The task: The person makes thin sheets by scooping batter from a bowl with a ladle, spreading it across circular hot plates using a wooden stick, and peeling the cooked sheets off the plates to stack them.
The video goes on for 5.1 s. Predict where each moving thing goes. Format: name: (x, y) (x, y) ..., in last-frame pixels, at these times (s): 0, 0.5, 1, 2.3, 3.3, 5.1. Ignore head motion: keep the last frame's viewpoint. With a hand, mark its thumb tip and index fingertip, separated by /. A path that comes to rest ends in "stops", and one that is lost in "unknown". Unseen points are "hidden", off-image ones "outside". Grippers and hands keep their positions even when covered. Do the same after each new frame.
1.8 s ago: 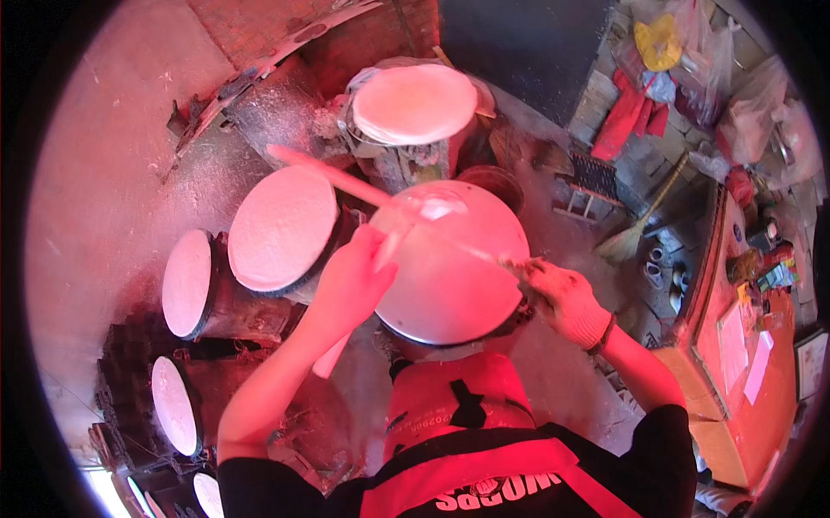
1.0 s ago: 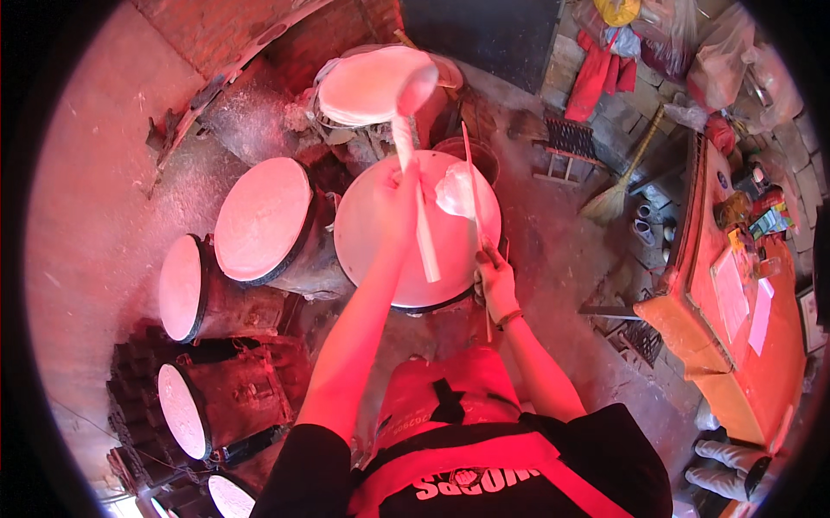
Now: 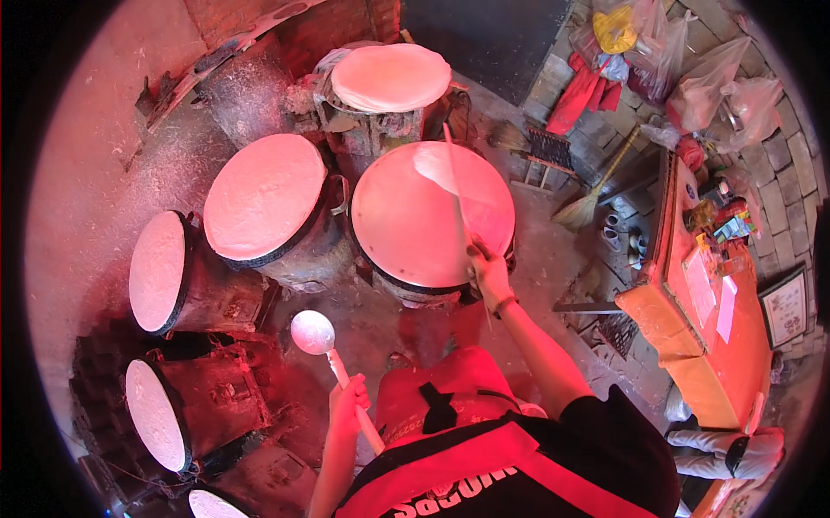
long-handled ladle: (340, 370) (364, 376) (392, 391) (328, 398) (337, 425) (399, 372)
flat wooden spreading stick: (464, 227) (496, 203) (485, 197) (492, 294) (386, 281) (460, 245)
left hand: (360, 376)/(360, 380) (379, 370)/(381, 372) (400, 376)/(400, 374) (345, 402)/(345, 392) (352, 427)/(353, 416) (411, 378)/(410, 378)
right hand: (472, 248)/(472, 237) (504, 231)/(498, 225) (505, 208)/(497, 212) (500, 348)/(491, 336) (391, 305)/(391, 290) (476, 270)/(471, 264)

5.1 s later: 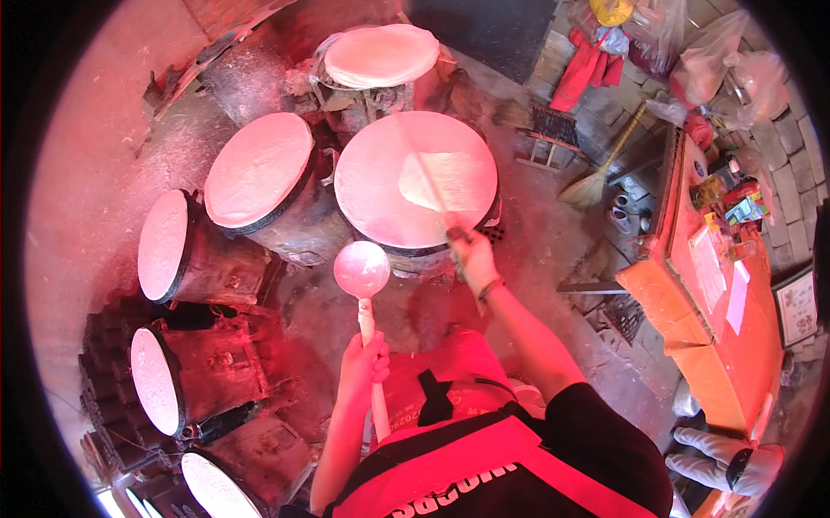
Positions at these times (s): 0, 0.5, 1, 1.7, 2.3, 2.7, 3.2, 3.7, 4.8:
long-handled ladle: (368, 330) (366, 260) (350, 262) (287, 372) (230, 347) (202, 299) (202, 263) (209, 304) (488, 484)
flat wooden spreading stick: (442, 210) (475, 240) (480, 221) (311, 292) (229, 362) (203, 309) (202, 273) (213, 313) outside
thin round cooked sheet: (258, 170) (258, 170) (258, 170) (258, 170) (253, 175) (279, 73) (435, 58) (359, 58) (359, 58)
left hand: (379, 336)/(380, 337) (376, 259)/(373, 264) (352, 259)/(363, 260) (290, 369)/(296, 371) (230, 349)/(236, 342) (201, 301)/(207, 294) (189, 275)/(198, 268) (206, 309)/(214, 300) (485, 487)/(487, 485)
right hand: (458, 234)/(456, 229) (477, 284)/(477, 268) (477, 240)/(471, 242) (361, 332)/(357, 312) (280, 212)/(266, 203) (317, 40)/(315, 42) (453, 95)/(463, 92) (300, 106)/(304, 95) outside

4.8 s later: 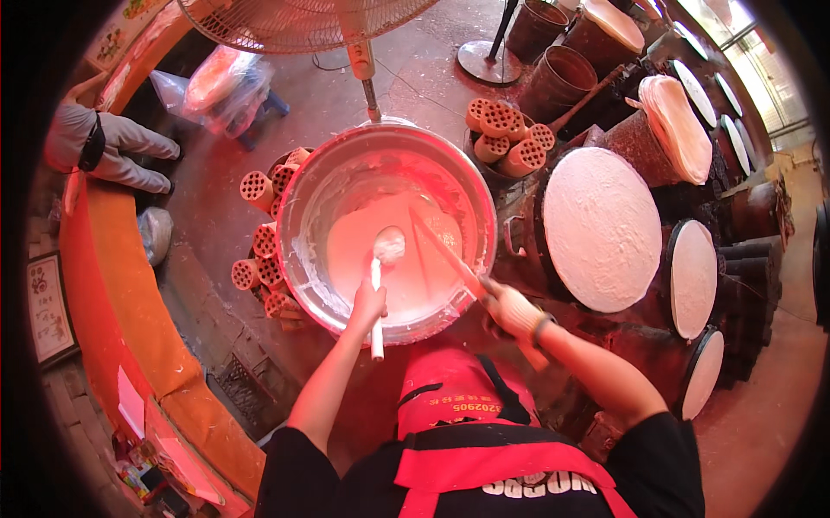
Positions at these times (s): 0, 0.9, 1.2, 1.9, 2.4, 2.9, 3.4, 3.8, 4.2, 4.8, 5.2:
long-handled ladle: (377, 287) (415, 316) (351, 351) (418, 275) (626, 510) outside outside outside (634, 493) (635, 478) (623, 478)
flat wooden spreading stick: (475, 285) (480, 340) (478, 354) (559, 358) outside outside outside outside outside outside outside
left hand: (381, 285)/(377, 283) (419, 314)/(415, 318) (359, 343)/(357, 348) (430, 284)/(418, 285) (621, 513)/(619, 509) outside outside outside (626, 497)/(626, 495) (626, 483)/(625, 480) (611, 485)/(610, 483)
right hand: (489, 298)/(480, 282) (537, 395)/(525, 360) (555, 396)/(541, 376) (566, 433)/(587, 426) outside outside outside outside outside outside outside

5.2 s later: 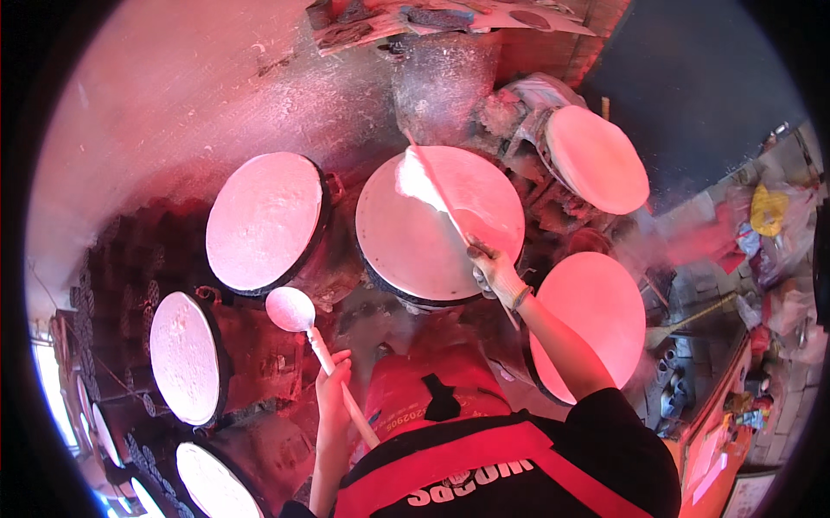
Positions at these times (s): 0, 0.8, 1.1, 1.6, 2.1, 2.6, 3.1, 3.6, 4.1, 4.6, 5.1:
long-handled ladle: (324, 359) (352, 411) (342, 410) (318, 382) (274, 437) (291, 423) (320, 417) (371, 402) (379, 385) (370, 381) (374, 294)
flat wooden spreading stick: (460, 231) (491, 231) (467, 271) (492, 333) (361, 243) (438, 307) (464, 306) (506, 274) (483, 281) (462, 267) (489, 310)
left hand: (346, 362)/(345, 354) (378, 414)/(369, 403) (369, 414)/(362, 402) (337, 395)/(337, 381) (295, 448)/(294, 434) (308, 438)/(309, 423) (340, 431)/(341, 418) (390, 411)/(391, 406) (386, 390)/(387, 391) (378, 385)/(380, 385) (383, 293)/(380, 295)
right hand: (474, 253)/(469, 243) (503, 244)/(491, 231) (507, 284)/(495, 281) (514, 370)/(500, 360) (355, 258)/(359, 250) (425, 312)/(421, 309) (468, 325)/(459, 320) (509, 291)/(502, 287) (477, 299)/(479, 285) (471, 286)/(471, 273) (476, 346)/(478, 331)

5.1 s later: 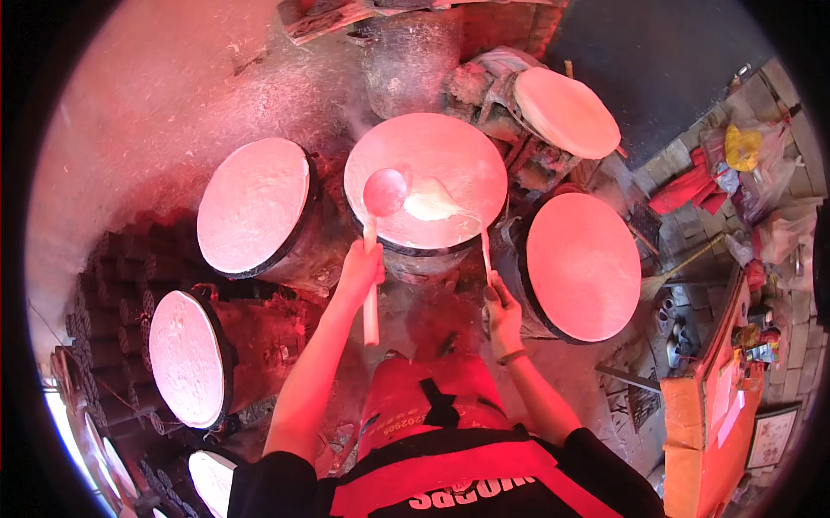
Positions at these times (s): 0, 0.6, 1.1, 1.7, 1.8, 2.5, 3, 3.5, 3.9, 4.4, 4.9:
long-handled ladle: (371, 250) (346, 259) (317, 340) (333, 358) (333, 367) (315, 457) outside outside outside outside outside
flat wooden spreading stick: (486, 253) (467, 237) (393, 269) (474, 119) (460, 122) (192, 248) outside outside outside outside outside
thin round cooked sheet: (215, 484) (215, 484) (215, 484) (215, 484) (215, 484) (215, 484) (215, 484) outside outside outside outside
left hand: (380, 247)/(377, 251) (350, 254)/(357, 256) (324, 338)/(325, 339) (333, 360)/(341, 348) (334, 362)/(341, 355) (317, 453)/(321, 454) outside outside outside outside outside
right hand: (479, 289)/(478, 276) (466, 258)/(461, 253) (438, 306)/(439, 285) (490, 139)/(484, 137) (482, 140)/(476, 139) (275, 234)/(269, 231) (280, 495)/(273, 492) outside outside outside (218, 480)/(215, 491)

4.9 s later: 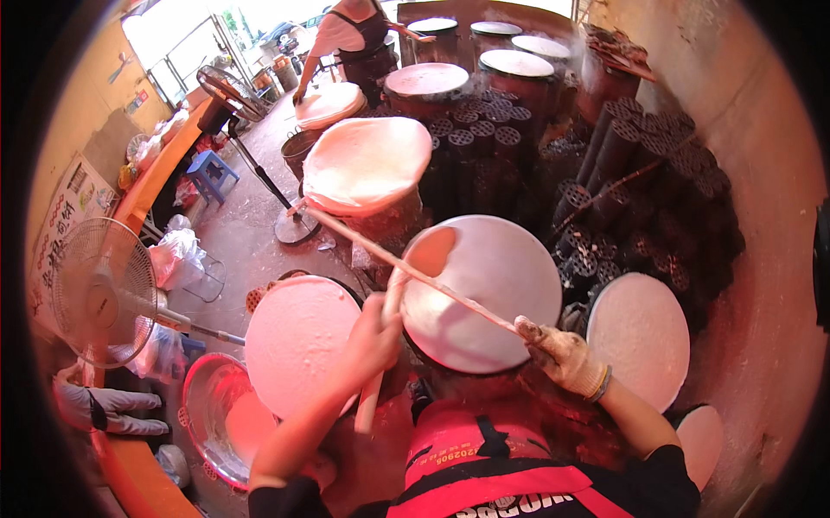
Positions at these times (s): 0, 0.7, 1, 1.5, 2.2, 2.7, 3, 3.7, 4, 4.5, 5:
long-handled ladle: (390, 311) (513, 248) (480, 253) (378, 409) (365, 420) (386, 440) (397, 453) (396, 461) (401, 473) (382, 435) (327, 446)
flat wooden spreading stick: (434, 285) (551, 322) (536, 304) (506, 279) (491, 295) (503, 299) (534, 312) (496, 293) (503, 276) (510, 323) (432, 332)
left hand: (399, 319)/(392, 308) (514, 255)/(504, 242) (491, 264)/(482, 262) (390, 410)/(390, 421) (384, 423)/(381, 424) (406, 440)/(404, 439) (415, 450)/(413, 445) (413, 456)/(410, 451) (417, 470)/(416, 464) (399, 438)/(400, 431) (342, 460)/(343, 450)
right hand: (538, 345)/(527, 322) (546, 355)/(555, 336) (535, 319)/(539, 306) (498, 284)/(506, 277) (489, 303)/(497, 293) (511, 319)/(508, 308) (535, 319)/(528, 316) (531, 296)/(521, 291) (530, 293)/(518, 289) (528, 347)/(521, 342) (425, 375)/(426, 358)

